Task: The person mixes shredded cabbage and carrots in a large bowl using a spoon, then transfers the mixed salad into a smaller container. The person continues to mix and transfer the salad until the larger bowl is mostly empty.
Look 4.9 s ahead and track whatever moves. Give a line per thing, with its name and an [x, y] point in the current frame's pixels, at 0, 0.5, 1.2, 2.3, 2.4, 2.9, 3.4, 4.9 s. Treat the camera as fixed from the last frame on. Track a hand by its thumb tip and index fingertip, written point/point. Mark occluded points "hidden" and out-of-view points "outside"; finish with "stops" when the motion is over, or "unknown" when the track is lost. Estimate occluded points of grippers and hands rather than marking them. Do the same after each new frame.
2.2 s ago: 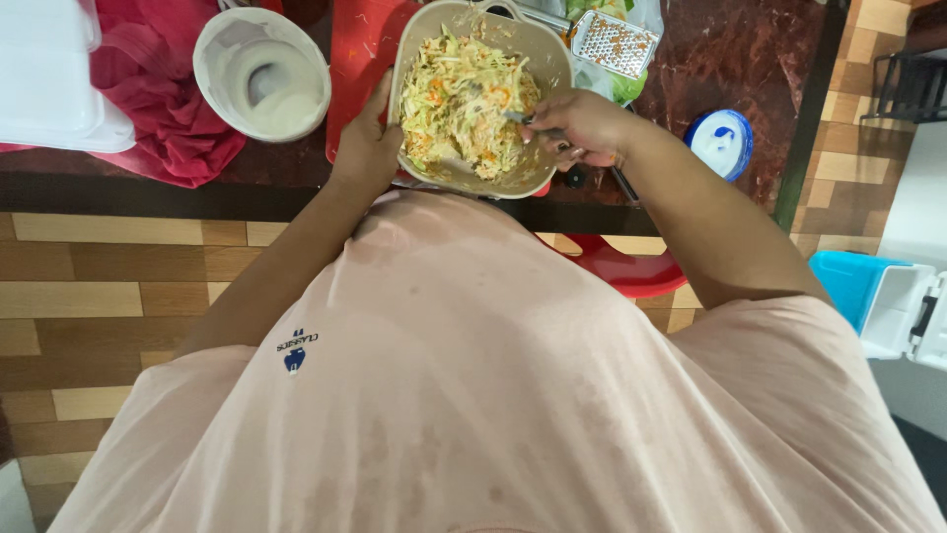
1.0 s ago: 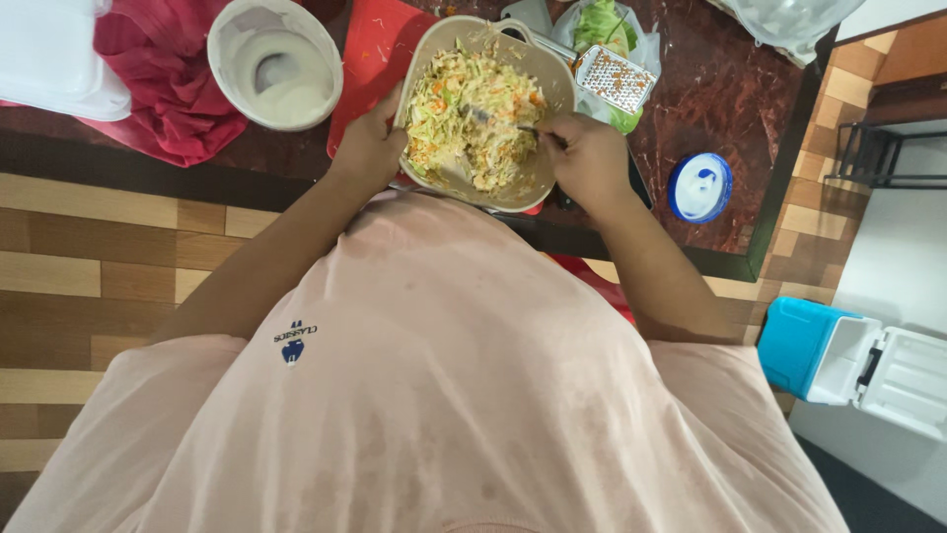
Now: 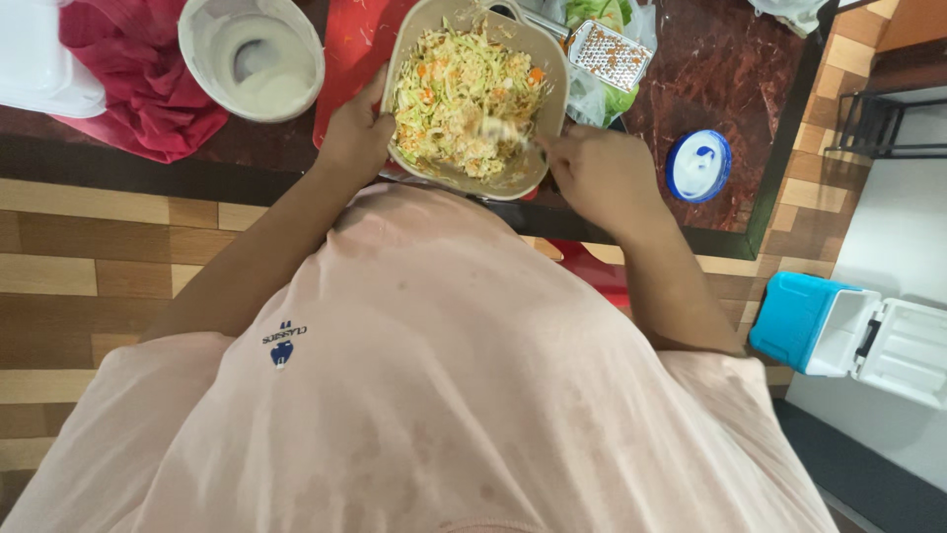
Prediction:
metal spoon: [530, 139] [511, 130] [493, 149] [553, 129] [571, 128] [470, 121] [502, 88] [480, 127]
right hand: [557, 162]/[544, 149] [527, 147]/[521, 134] [510, 168]/[500, 155] [573, 136]/[564, 130] [587, 137]/[577, 129] [498, 130]/[485, 122] [522, 105]/[514, 95] [496, 127]/[490, 120]

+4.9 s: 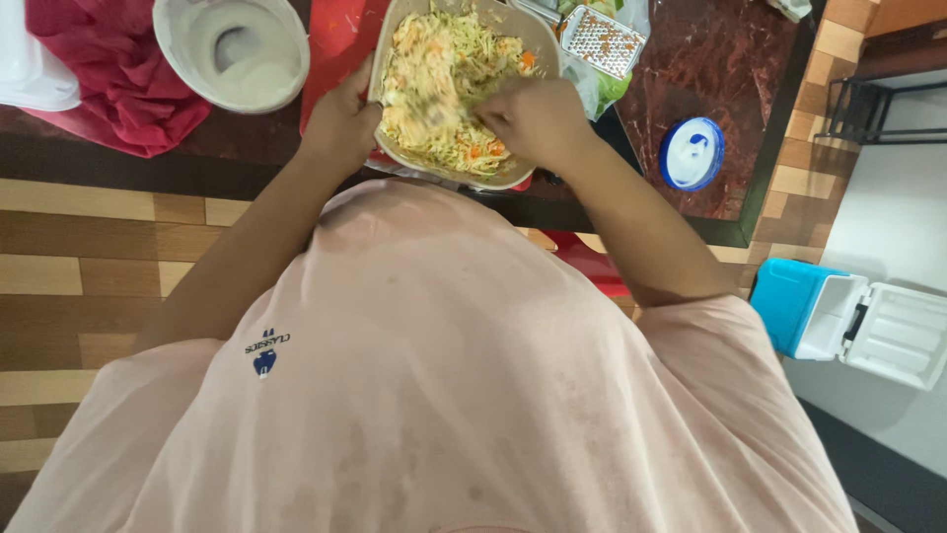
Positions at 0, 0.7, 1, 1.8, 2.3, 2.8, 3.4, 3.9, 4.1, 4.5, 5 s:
large beige bowl of coleslaw: [466, 87] [458, 87] [456, 86] [438, 81] [447, 87] [451, 87] [444, 86] [446, 87] [446, 84] [441, 84] [442, 77]
metal spoon: [468, 113] [520, 105] [433, 3] [461, 72] [475, 108] [520, 64] [517, 88] [504, 111] [481, 23] [489, 103] [463, 88]
left hand: [374, 106]/[382, 43] [371, 105]/[382, 46] [364, 89]/[365, 39] [347, 93]/[341, 45] [359, 102]/[357, 54] [363, 102]/[362, 55] [351, 89]/[348, 45] [354, 89]/[349, 45] [351, 89]/[350, 48] stops
right hand: [484, 113]/[478, 106] [538, 106]/[526, 102] [474, 17]/[462, 4] [506, 161]/[516, 164] [489, 110]/[486, 124] [545, 75]/[540, 64] [547, 120]/[539, 108] [538, 128]/[517, 111] [501, 40]/[483, 12] [519, 114]/[497, 103] [483, 99]/[485, 94]

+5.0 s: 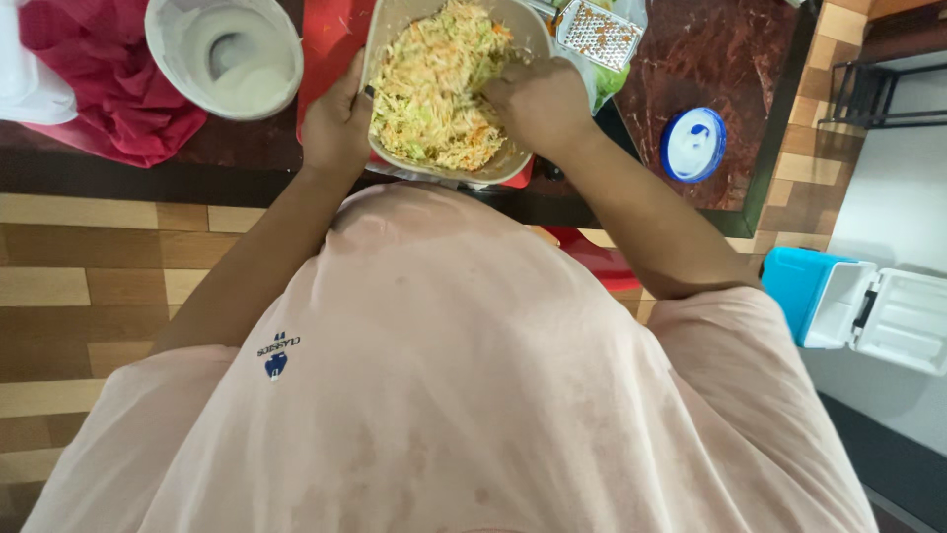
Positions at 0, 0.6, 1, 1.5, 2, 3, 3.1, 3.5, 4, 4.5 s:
metal spoon: [479, 95] [504, 112] [494, 124] [474, 86] [438, 115] [481, 121] [489, 151] [504, 87] [510, 10] [496, 129]
right hand: [499, 105]/[501, 99] [526, 120]/[516, 106] [505, 130]/[504, 126] [492, 94]/[484, 84] [460, 124]/[451, 111] [509, 148]/[500, 126] [515, 168]/[500, 151] [531, 108]/[524, 90] [525, 29]/[533, 18] [516, 151]/[512, 137]

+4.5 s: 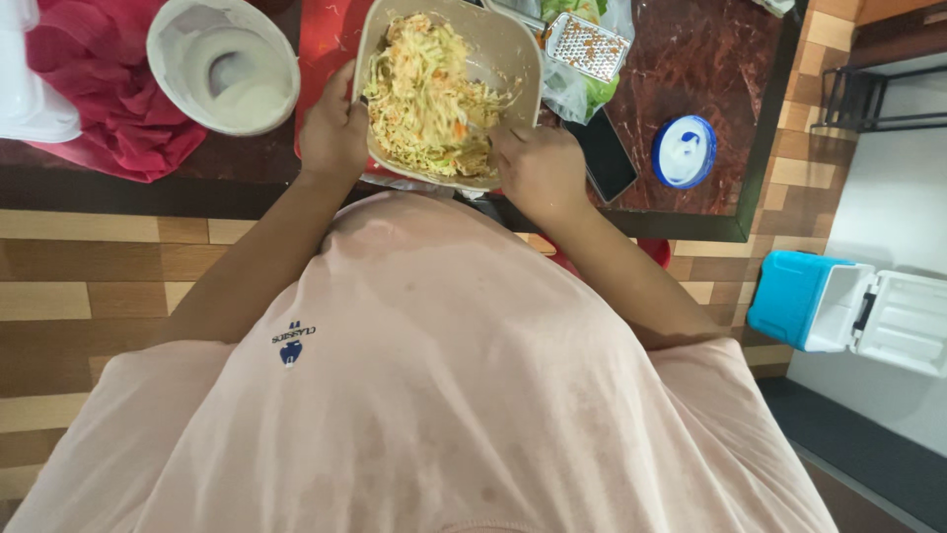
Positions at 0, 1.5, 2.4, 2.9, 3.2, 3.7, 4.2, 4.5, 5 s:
large beige bowl of coleslaw: [448, 90] [445, 91] [435, 89] [434, 90] [425, 88] [428, 94] [431, 92] [426, 88] [427, 81]
metal spoon: [485, 133] [457, 78] [463, 88] [490, 124] [494, 112] [501, 93] [507, 74] [493, 105] [469, 159]
left hand: [357, 108]/[356, 65] [367, 118]/[370, 72] [353, 122]/[355, 77] [351, 118]/[349, 73] [350, 128]/[350, 82] stops
right hand: [505, 154]/[501, 141] [473, 102]/[467, 89] [470, 93]/[471, 83] [516, 135]/[505, 126] [508, 128]/[518, 122] [469, 153]/[475, 154] [529, 78]/[535, 82] [511, 102]/[512, 96] [495, 166]/[481, 155]

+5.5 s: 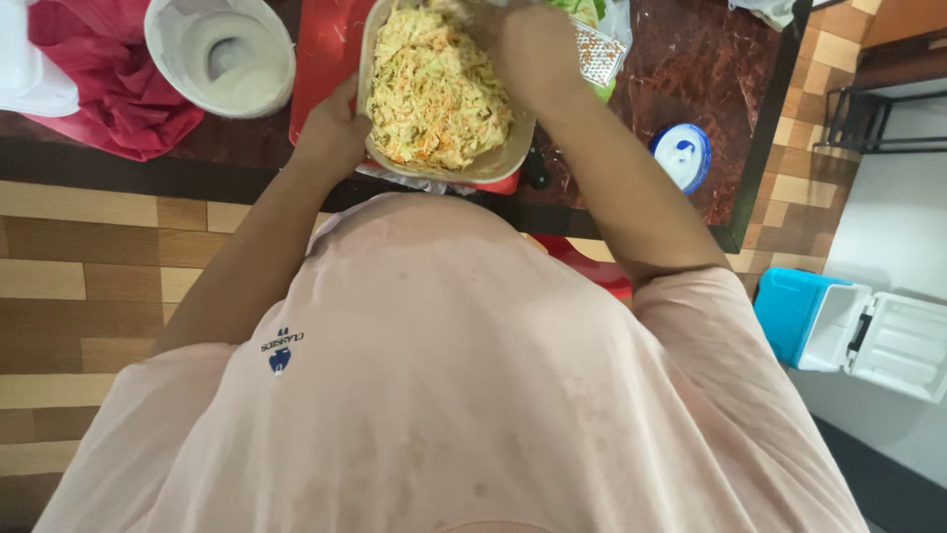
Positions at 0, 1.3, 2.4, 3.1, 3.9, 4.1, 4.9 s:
large beige bowl of coleslaw: [450, 84] [446, 91] [450, 87] [452, 93] [456, 85] [460, 79] [482, 74]
metal spoon: [481, 18] [515, 122] [422, 62] [473, 91] [535, 125] [520, 138] [533, 146]
right hand: [497, 38]/[501, 32] [565, 138]/[533, 124] [449, 91]/[438, 79] [562, 135]/[554, 127] [552, 141]/[552, 126] [542, 165]/[549, 157] [563, 167]/[569, 162]

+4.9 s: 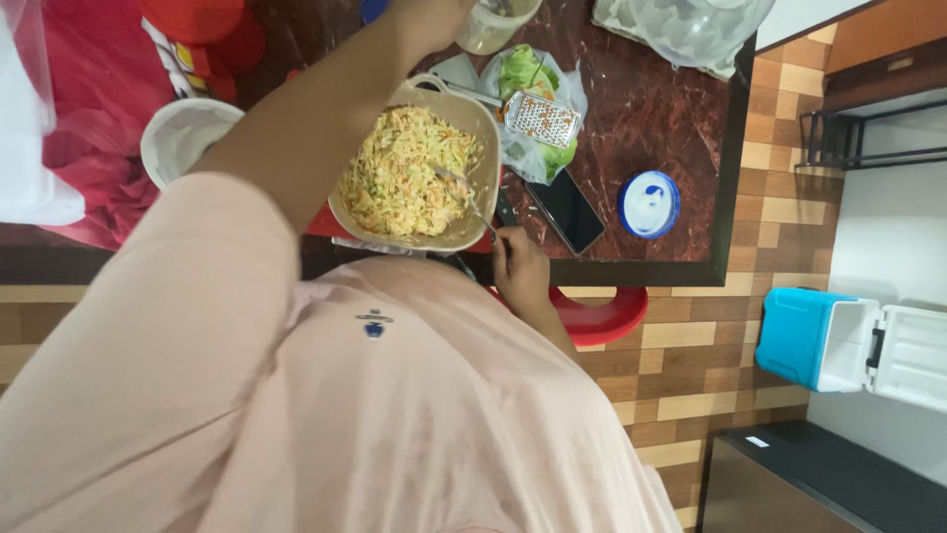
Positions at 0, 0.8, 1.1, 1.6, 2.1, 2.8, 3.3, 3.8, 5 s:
large beige bowl of coleslaw: [414, 166] [414, 166] [372, 171] [454, 188] [445, 194] [424, 193] [403, 188] [407, 186] [415, 195]
metal spoon: [478, 212] [462, 210] [462, 210] [462, 210] [524, 183] [459, 186] [455, 194] [441, 192] [504, 168]
small clear round plastic container: hidden hidden [143, 107] [272, 149] [266, 161] [266, 161] [266, 161] [266, 161] [276, 163]
right hand: [495, 240]/[500, 236] [487, 182]/[490, 161] [459, 190]/[450, 180] [524, 227]/[548, 185] [534, 217]/[527, 206] [453, 210]/[450, 203] [436, 211]/[439, 204] [434, 214]/[431, 206] [497, 194]/[495, 183]

